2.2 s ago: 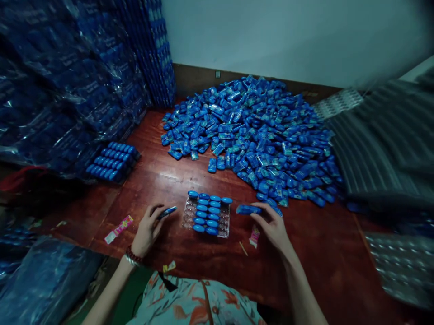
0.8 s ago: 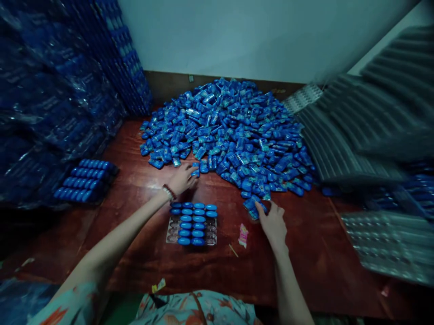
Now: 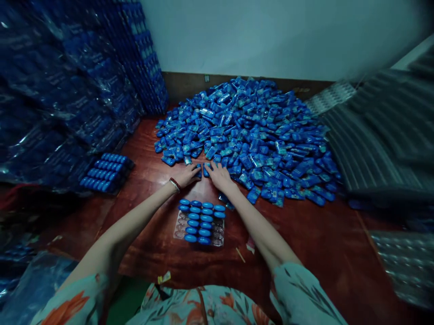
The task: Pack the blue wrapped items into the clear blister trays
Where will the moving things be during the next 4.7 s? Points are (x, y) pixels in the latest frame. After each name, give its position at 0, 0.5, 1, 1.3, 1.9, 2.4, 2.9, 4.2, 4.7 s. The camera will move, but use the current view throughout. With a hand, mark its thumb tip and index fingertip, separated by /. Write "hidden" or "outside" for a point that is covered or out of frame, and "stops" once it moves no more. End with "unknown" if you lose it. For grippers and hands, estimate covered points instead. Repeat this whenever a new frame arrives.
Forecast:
blue wrapped item: (198, 172) (162, 196) (175, 216) (179, 215) (176, 217) hidden hidden (176, 220) (176, 220)
blue wrapped item: (207, 170) (205, 172) (203, 174) (237, 188) (219, 225) (217, 226) stops
blue wrapped item: hidden hidden hidden (224, 195) (224, 195) (224, 195) (227, 195) (174, 234) (177, 228)
blue wrapped item: hidden hidden hidden (232, 201) (232, 201) (232, 201) (235, 200) (218, 236) (216, 235)
left hand: (199, 179)/(202, 169) (161, 198)/(165, 190) (173, 223)/(183, 215) (173, 227)/(184, 219) (170, 223)/(180, 219) (175, 223)/(184, 223) (222, 201)/(226, 188) (168, 234)/(176, 227) (168, 233)/(168, 237)
right hand: (213, 172)/(207, 164) (203, 173)/(199, 171) (211, 176)/(204, 170) (241, 192)/(242, 182) (227, 231)/(221, 222) (218, 230)/(211, 225) (230, 202)/(238, 189) (225, 240)/(214, 236) (220, 240)/(212, 230)

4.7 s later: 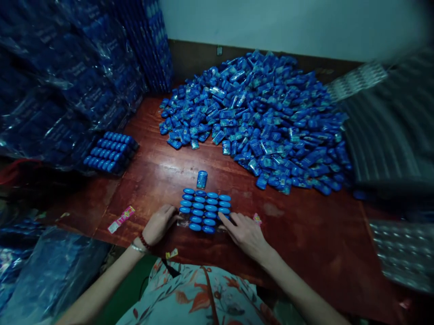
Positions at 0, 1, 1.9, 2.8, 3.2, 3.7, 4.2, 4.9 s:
blue wrapped item: (202, 180) (159, 208) (182, 216) stops
blue wrapped item: (262, 181) (237, 232) (222, 222) stops
blue wrapped item: hidden (232, 174) (232, 174) (234, 189) (247, 220) (224, 233) (222, 232) (223, 229)
blue wrapped item: hidden (195, 143) (195, 143) (188, 146) (182, 165) (157, 208) (179, 228) (183, 223)
left hand: (176, 214)/(176, 218) (160, 206)/(159, 200) (179, 225)/(189, 217) (191, 153)/(195, 152) (188, 169)/(181, 161) (154, 210)/(148, 206) (172, 233)/(182, 228) (171, 221)/(171, 205)
right hand: (229, 222)/(220, 213) (244, 239)/(238, 228) (226, 229)/(219, 224) (234, 195)/(235, 189) (248, 223)/(250, 218) (236, 243)/(224, 232) (230, 239)/(218, 235) (235, 223)/(237, 206)

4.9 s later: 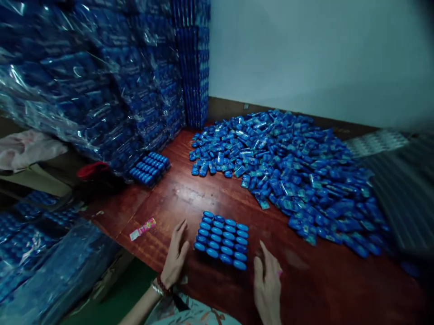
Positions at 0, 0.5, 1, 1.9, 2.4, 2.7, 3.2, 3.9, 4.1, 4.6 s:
clear blister tray with blue items: (222, 240) (164, 189) (139, 160) hidden hidden (161, 157) stops
pile of blue wrapped items: (285, 167) (285, 167) (285, 167) (259, 153) (262, 157) (269, 162) (288, 170) (313, 183) stops
thick stack of clear blister trays: outside outside outside outside outside outside outside outside outside (403, 305)
right hand: (253, 260)/(256, 242) (183, 172)/(179, 167) (163, 148)/(164, 143) (293, 121)/(293, 127) (273, 131)/(274, 137) (267, 148)/(265, 147) (268, 190)/(270, 173) outside outside (400, 307)/(420, 288)

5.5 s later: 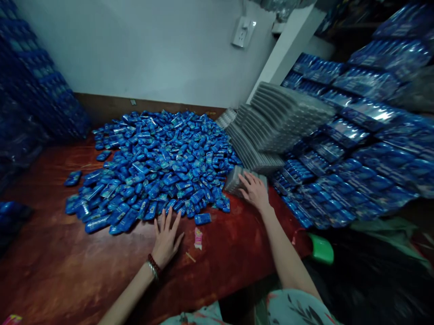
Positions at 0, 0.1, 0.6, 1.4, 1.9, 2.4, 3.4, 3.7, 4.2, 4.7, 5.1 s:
thick stack of clear blister trays: (245, 183) (246, 183) (258, 191) (256, 188) (255, 187) (255, 188) (260, 191) (255, 207) (258, 195) stops
left hand: (180, 230)/(181, 213) (179, 232)/(180, 214) (170, 246)/(174, 228) (170, 249)/(176, 233) (169, 252)/(175, 236) (171, 252)/(177, 238) (174, 249)/(179, 235) stops
right hand: (240, 188)/(239, 175) (240, 189)/(241, 175) (265, 204)/(265, 193) (253, 197)/(252, 188) (253, 197)/(254, 185) (249, 202)/(252, 191) (258, 187)/(257, 172) (256, 194)/(255, 194) (258, 180)/(256, 175) (257, 197)/(257, 199) (258, 193)/(256, 197)

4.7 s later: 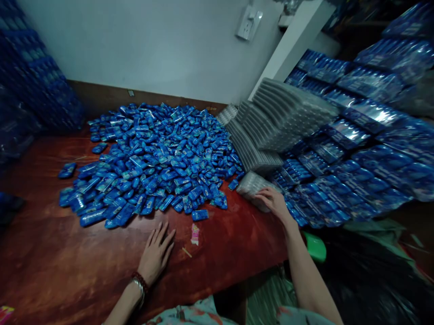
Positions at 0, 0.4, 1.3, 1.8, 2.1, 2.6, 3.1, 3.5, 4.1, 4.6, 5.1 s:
thick stack of clear blister trays: (258, 191) (257, 192) (216, 211) stops
thin stack of clear blister trays: hidden hidden (236, 186) (178, 219) (178, 219) (174, 222) (166, 229) (109, 275) (44, 300) (23, 323) outside
clear blister tray: hidden hidden hidden (119, 221) (73, 260) (25, 251) stops
clear blister tray: hidden hidden hidden hidden hidden hidden hidden hidden hidden (68, 250) (28, 205)
left hand: (170, 243)/(175, 230) (170, 244)/(176, 230) (176, 242)/(162, 216) (93, 249)/(110, 231) (25, 277)/(37, 258) (21, 278)/outside (148, 248)/(149, 230) (72, 293)/(106, 262) (39, 286)/(42, 269) outside/(20, 294) outside/(1, 302)
right hand: (255, 195)/(255, 197) (256, 191)/(254, 195) (251, 195)/(245, 194) (123, 234)/(113, 235) (77, 268)/(64, 270) (181, 206)/(190, 194) (178, 209)/(179, 209) (125, 241)/(123, 246) (41, 302)/(48, 289) (40, 250)/(42, 255) outside

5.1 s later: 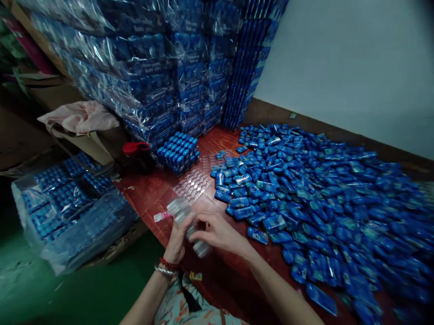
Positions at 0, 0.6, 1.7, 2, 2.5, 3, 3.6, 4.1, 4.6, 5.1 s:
thin stack of clear blister trays: (189, 227) (187, 228) (186, 230) (185, 234) (181, 236) (185, 245) (150, 186) stops
clear blister tray: hidden hidden hidden (196, 243) (199, 213) stops
clear blister tray: hidden hidden hidden hidden hidden (198, 252) (248, 256) (248, 265) stops
blue wrapped item: hidden hidden hidden hidden hidden hidden (245, 212) (246, 213) (244, 224) (246, 242)
blue wrapped item: (258, 235) (258, 235) (258, 235) (258, 235) (258, 235) (258, 235) (258, 235) (254, 232) (271, 236) (260, 265)
left hand: (190, 215)/(187, 208) (189, 216)/(186, 209) (189, 218)/(185, 210) (185, 223)/(185, 215) (185, 226)/(180, 215) (186, 236)/(185, 225) (152, 195)/(143, 192) (244, 219)/(244, 210) (242, 227)/(245, 215) (240, 245)/(245, 235)
right hand: (192, 231)/(194, 228) (190, 232)/(191, 233) (191, 241)/(194, 243) (196, 231)/(198, 236) (189, 241)/(189, 236) (195, 245)/(199, 248) (251, 283)/(241, 278) (261, 239)/(256, 231) (273, 241)/(270, 231) (268, 272)/(271, 261)

